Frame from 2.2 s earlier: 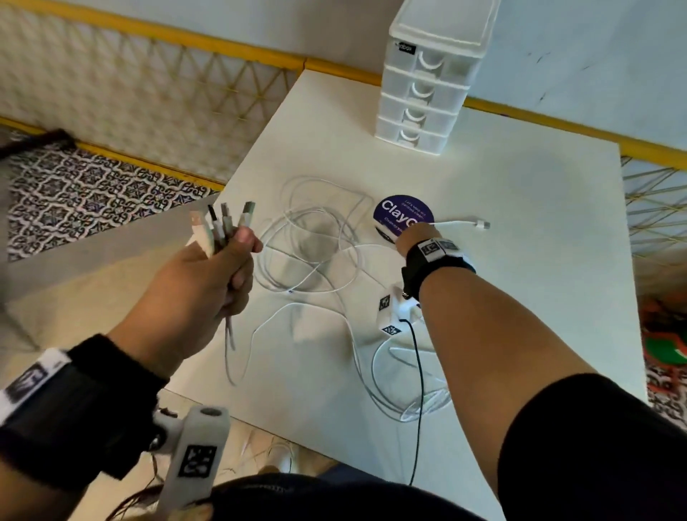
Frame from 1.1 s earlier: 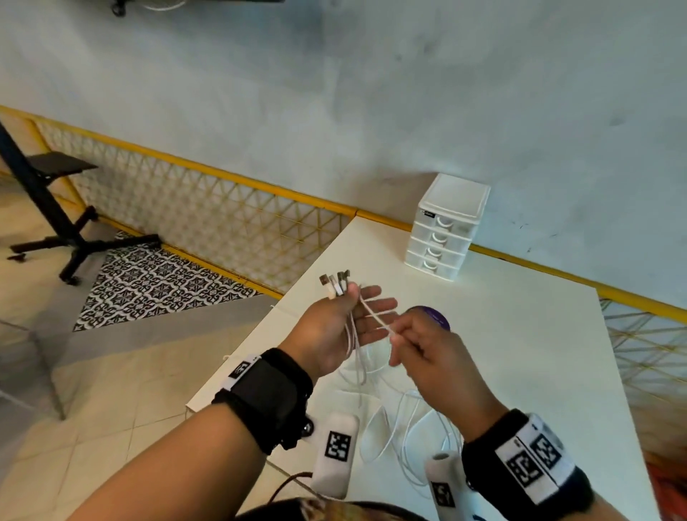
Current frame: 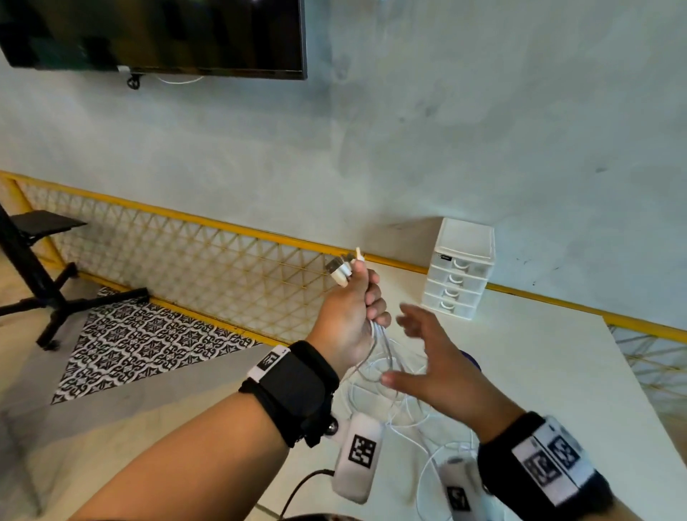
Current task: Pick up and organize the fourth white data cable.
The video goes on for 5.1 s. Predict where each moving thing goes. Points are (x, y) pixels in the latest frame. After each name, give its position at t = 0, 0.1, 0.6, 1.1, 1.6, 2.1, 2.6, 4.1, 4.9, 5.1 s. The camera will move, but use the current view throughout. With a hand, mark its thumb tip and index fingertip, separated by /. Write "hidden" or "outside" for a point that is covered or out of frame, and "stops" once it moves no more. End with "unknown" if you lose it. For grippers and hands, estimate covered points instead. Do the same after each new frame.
bundle of white data cables: (371, 322) (387, 320) (373, 274) (371, 296) (353, 262) (363, 264) (367, 262) (402, 292) (443, 308) (486, 328)
left hand: (357, 258)/(377, 280) (367, 243)/(384, 267) (294, 250)/(299, 251) (370, 314)/(372, 332) (339, 221)/(360, 227) (350, 226)/(358, 241) (362, 219)/(365, 241) (430, 275)/(423, 294) (500, 292)/(486, 294) (537, 331)/(555, 360)
right hand: (379, 381)/(393, 312) (365, 346)/(377, 279) (443, 292)/(451, 313) (411, 285)/(412, 303) (366, 315)/(355, 314) (354, 314)/(366, 319) (355, 310)/(349, 328) (430, 390)/(434, 399) (544, 303)/(527, 311) (508, 288)/(492, 277)

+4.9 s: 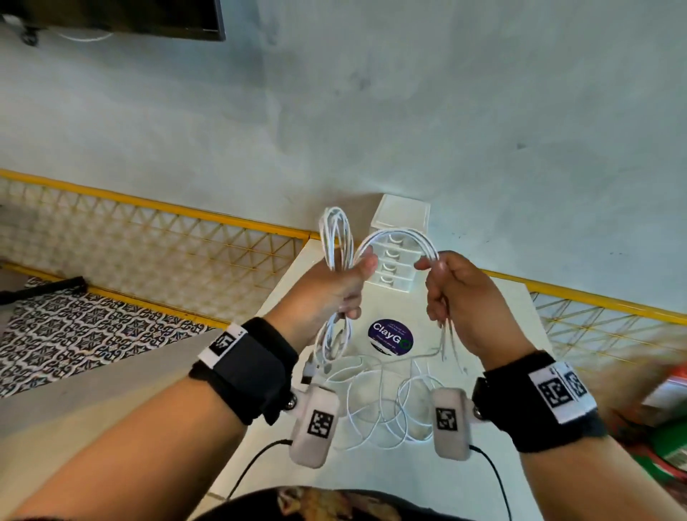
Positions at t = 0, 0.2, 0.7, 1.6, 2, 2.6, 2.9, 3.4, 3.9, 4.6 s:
bundle of white data cables: (339, 274) (375, 290) (317, 277) (342, 294) (335, 276) (349, 306) (370, 321) (358, 317) (333, 302) (245, 229)
left hand: (383, 254)/(380, 258) (418, 290)/(425, 315) (318, 233)/(336, 260) (380, 255)/(368, 288) (339, 215)/(343, 245) (380, 250)/(377, 293) (415, 299)/(393, 331) (399, 301)/(402, 326) (363, 276)/(363, 302) (273, 207)/(287, 217)
right hand: (434, 265)/(417, 274) (400, 252)/(387, 243) (377, 323)/(363, 332) (415, 331)/(402, 331) (343, 380)/(342, 346) (367, 358)/(373, 351) (384, 322)/(407, 290) (395, 262)/(377, 251) (373, 305)/(343, 299) (375, 356)/(365, 355)

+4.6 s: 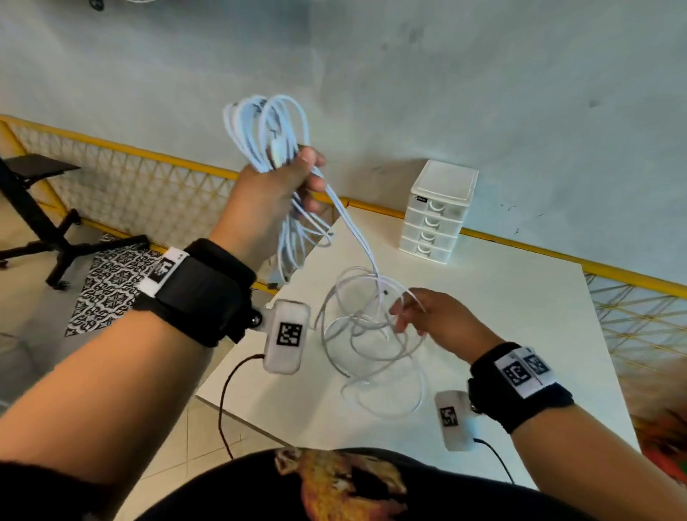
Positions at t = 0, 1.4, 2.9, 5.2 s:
bundle of white data cables: (281, 177) (171, 140) (246, 204) (170, 182)
left hand: (307, 152)/(321, 163) (169, 101)/(182, 108) (275, 188)/(288, 187) (170, 158)/(175, 164)
right hand: (403, 314)/(393, 313) (469, 336)/(474, 357) (292, 183)/(278, 161) unknown

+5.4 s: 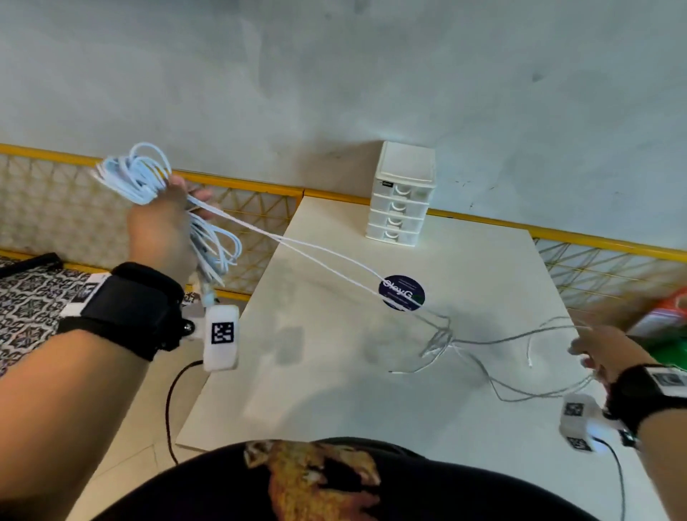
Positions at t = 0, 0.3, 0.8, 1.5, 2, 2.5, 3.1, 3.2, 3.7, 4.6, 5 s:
bundle of white data cables: (177, 209) (333, 234) (272, 199) (407, 273) (417, 281) (383, 275) (372, 315) (366, 319) (364, 323) (353, 303) (351, 291)
left hand: (174, 177)/(181, 185) (342, 194)/(353, 208) (244, 153)/(268, 173) (453, 260)/(445, 264) (453, 263)/(458, 261) (409, 238)/(408, 250) (386, 288)/(383, 294) (382, 291)/(383, 299) (381, 291)/(387, 305) (374, 281)/(386, 294) (378, 273)/(381, 278)
right hand: (564, 348)/(569, 342) (421, 302)/(416, 259) (430, 308)/(418, 307) (427, 236)/(454, 237) (424, 240)/(455, 234) (431, 297)/(433, 266) (452, 329)/(455, 325) (449, 327)/(455, 325) (420, 288)/(428, 281) (390, 296)/(378, 289) (383, 275)/(388, 284)

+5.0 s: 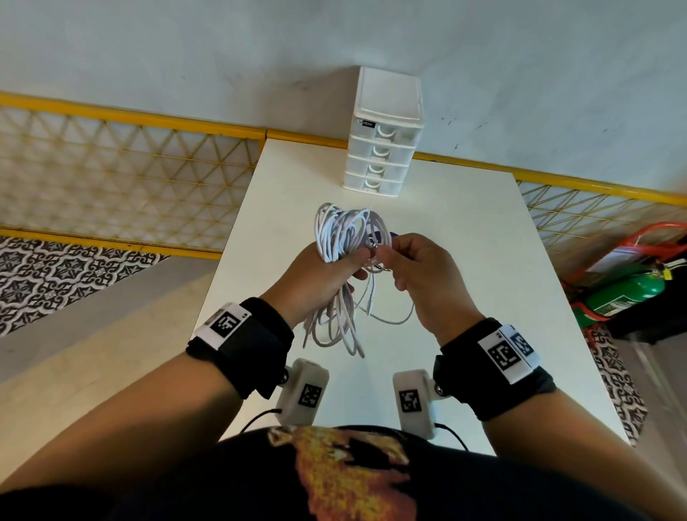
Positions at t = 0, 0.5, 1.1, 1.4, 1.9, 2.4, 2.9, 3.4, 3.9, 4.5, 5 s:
bundle of white data cables: (341, 269) (336, 253) (328, 243) (301, 225) (277, 216) (304, 217) (371, 254) (302, 267) (304, 299) (346, 324) (324, 303)
left hand: (373, 245)/(376, 251) (363, 234)/(367, 237) (348, 219)/(347, 235) (318, 196)/(322, 208) (287, 191)/(290, 201) (316, 191)/(321, 197) (393, 242)/(379, 251) (311, 239)/(314, 248) (307, 264)/(303, 275) (367, 323)/(359, 323) (345, 292)/(333, 298)
right hand: (379, 247)/(384, 257) (380, 241)/(377, 250) (382, 227)/(389, 225) (416, 217)/(419, 209) (504, 199)/(498, 208) (510, 193)/(512, 215) (477, 109)/(446, 133) (506, 283)/(490, 277) (396, 374)/(382, 331) (414, 297)/(409, 305) (484, 317)/(481, 331)

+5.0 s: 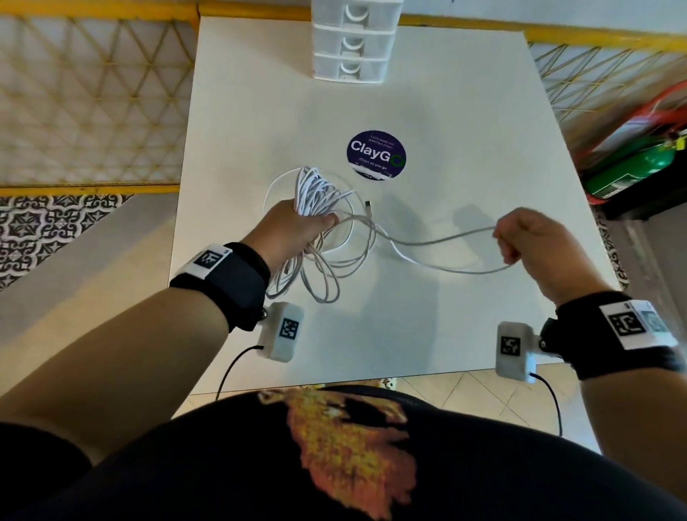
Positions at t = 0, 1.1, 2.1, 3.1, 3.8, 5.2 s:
bundle of white data cables: (311, 231) (288, 202) (295, 204) (246, 201) (208, 203) (299, 204)
left hand: (335, 213)/(322, 223) (308, 178)/(316, 185) (326, 187)/(337, 190) (275, 181)/(290, 181) (218, 154)/(233, 168) (329, 184)/(322, 197)
right hand: (502, 222)/(498, 239) (377, 264)/(387, 257) (400, 193)/(406, 206) (389, 216)/(388, 194) (372, 214)/(373, 214) (360, 211)/(355, 216)

